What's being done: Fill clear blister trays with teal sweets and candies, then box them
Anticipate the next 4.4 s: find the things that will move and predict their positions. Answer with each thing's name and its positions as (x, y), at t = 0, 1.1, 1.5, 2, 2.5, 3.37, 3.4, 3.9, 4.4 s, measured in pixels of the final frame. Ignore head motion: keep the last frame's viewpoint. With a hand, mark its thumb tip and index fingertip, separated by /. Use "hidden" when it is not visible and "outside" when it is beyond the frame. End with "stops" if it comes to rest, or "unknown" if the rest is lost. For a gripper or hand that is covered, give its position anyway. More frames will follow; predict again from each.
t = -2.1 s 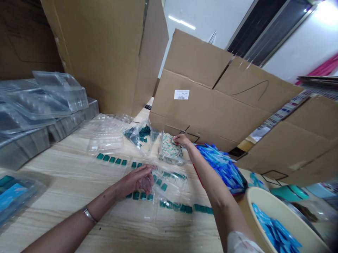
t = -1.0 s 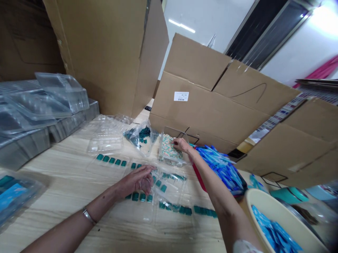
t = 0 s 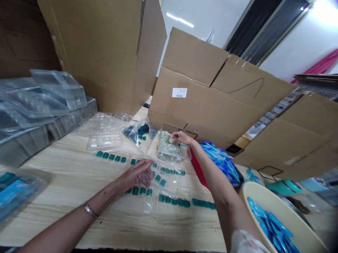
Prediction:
small stack of pale candies: hidden hidden hidden hidden (170, 140) (149, 172) stops
right hand: (172, 141)/(170, 140) (168, 142)/(167, 142) (169, 143)/(167, 142) (169, 143)/(167, 142) (169, 143)/(169, 139) (151, 172)/(149, 170) (151, 172)/(150, 170) (157, 162)/(156, 161) (201, 147)/(197, 145)

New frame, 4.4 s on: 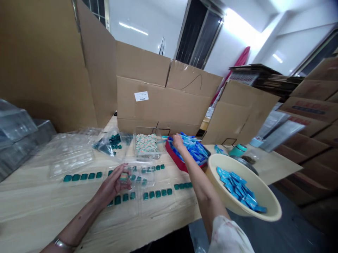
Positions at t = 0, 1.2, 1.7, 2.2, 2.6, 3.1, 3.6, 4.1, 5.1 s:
clear blister tray: (137, 175) (134, 176) (145, 180) (159, 197) outside outside outside outside outside
clear tray with five teal sweets: (83, 179) (83, 179) (83, 179) (83, 179) (83, 179) (80, 180) outside outside outside
blue plastic tube: hidden (139, 163) (152, 169) (156, 185) outside outside outside outside outside
light blue sachet: hidden hidden (228, 174) (165, 192) (74, 249) outside outside outside outside
small stack of pale candies: (125, 176) (123, 178) (133, 184) (149, 209) outside outside outside outside outside
left hand: (125, 170)/(127, 165) (127, 175)/(129, 165) (140, 181)/(141, 170) (145, 201)/(143, 189) outside outside outside outside unknown
right hand: (172, 140)/(169, 139) (213, 164)/(213, 166) (226, 169)/(231, 171) (174, 190)/(176, 193) (113, 186)/(110, 182) (82, 196)/(80, 198) outside outside/(61, 239) outside

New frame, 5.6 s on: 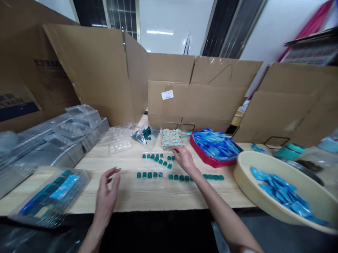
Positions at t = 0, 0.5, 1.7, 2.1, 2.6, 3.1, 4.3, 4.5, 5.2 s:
clear blister tray: hidden hidden (123, 130) (140, 129) (160, 136) (152, 140) stops

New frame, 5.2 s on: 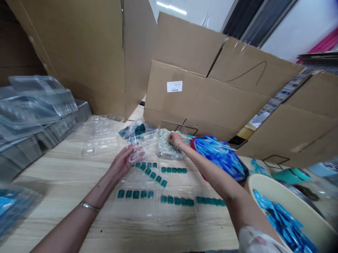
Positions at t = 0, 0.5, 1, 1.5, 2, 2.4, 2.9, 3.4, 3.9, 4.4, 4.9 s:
right hand: (170, 142)/(169, 140) (171, 137)/(172, 136) (166, 138)/(167, 137) (168, 138)/(167, 136) (168, 137)/(168, 136) (166, 137)/(165, 136) (166, 138)/(165, 137) (167, 139)/(165, 138) (168, 141)/(168, 139) (170, 141)/(167, 139) (169, 136)/(168, 132)

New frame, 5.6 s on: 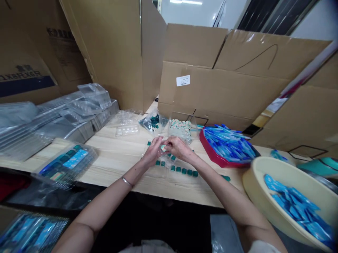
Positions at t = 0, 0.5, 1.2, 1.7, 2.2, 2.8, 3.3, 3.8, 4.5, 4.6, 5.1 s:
clear blister tray: (170, 149) (175, 156) (167, 152) (165, 158) (179, 166) (184, 174) (196, 178) (184, 171) (127, 179) stops
blue plastic tube: hidden hidden hidden hidden (214, 139) (180, 161) (192, 164) (179, 158) (124, 166) stops
light blue sachet: hidden hidden hidden hidden hidden hidden (278, 187) (190, 172) (132, 179) stops
small stack of pale candies: (163, 148) (167, 156) (160, 154) (156, 161) (168, 169) (170, 176) (182, 180) (175, 178) (116, 188) stops
left hand: (162, 138)/(164, 138) (166, 146)/(168, 147) (161, 146)/(164, 146) (159, 154)/(161, 152) (169, 158)/(171, 157) (176, 168)/(178, 164) (185, 169)/(187, 167) (173, 168)/(174, 165) (114, 179)/(117, 175) stops
right hand: (166, 147)/(165, 148) (170, 156)/(166, 153) (181, 129)/(177, 129) (216, 146)/(215, 144) (214, 145)/(213, 137) (275, 182)/(268, 178) (282, 188)/(286, 190) (199, 171)/(199, 175) (166, 158)/(169, 152) (167, 156)/(170, 151) (168, 168)/(164, 167)

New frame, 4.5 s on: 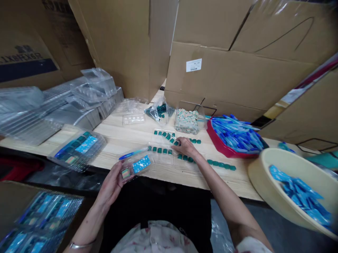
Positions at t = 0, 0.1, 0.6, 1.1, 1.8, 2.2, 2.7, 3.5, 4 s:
clear blister tray: (135, 165) (136, 166) (135, 166) (140, 165) (129, 156) stops
clear tray with five teal sweets: (168, 138) (168, 138) (168, 138) (154, 144) (132, 154) (128, 171) (133, 194) (131, 158) (125, 144)
blue plastic tube: (132, 153) (133, 154) (130, 154) (136, 154) (130, 150) (127, 148) stops
light blue sachet: (141, 164) (142, 165) (140, 165) (144, 166) (133, 159) stops
small stack of pale candies: (126, 173) (126, 173) (125, 173) (128, 172) hidden hidden (117, 162) stops
left hand: (124, 164)/(126, 160) (124, 164)/(127, 161) (122, 165)/(124, 161) (125, 162)/(130, 159) (111, 150)/(110, 146) (112, 161)/(129, 155) (119, 184)/(128, 179) (110, 164)/(110, 157) (105, 151)/(102, 146)
right hand: (173, 146)/(176, 141) (173, 144)/(176, 140) (175, 156)/(171, 155) (172, 142)/(170, 139) (148, 148)/(145, 147) (144, 160)/(141, 159) (150, 180)/(147, 178) (140, 147)/(139, 145) (137, 142)/(138, 137)

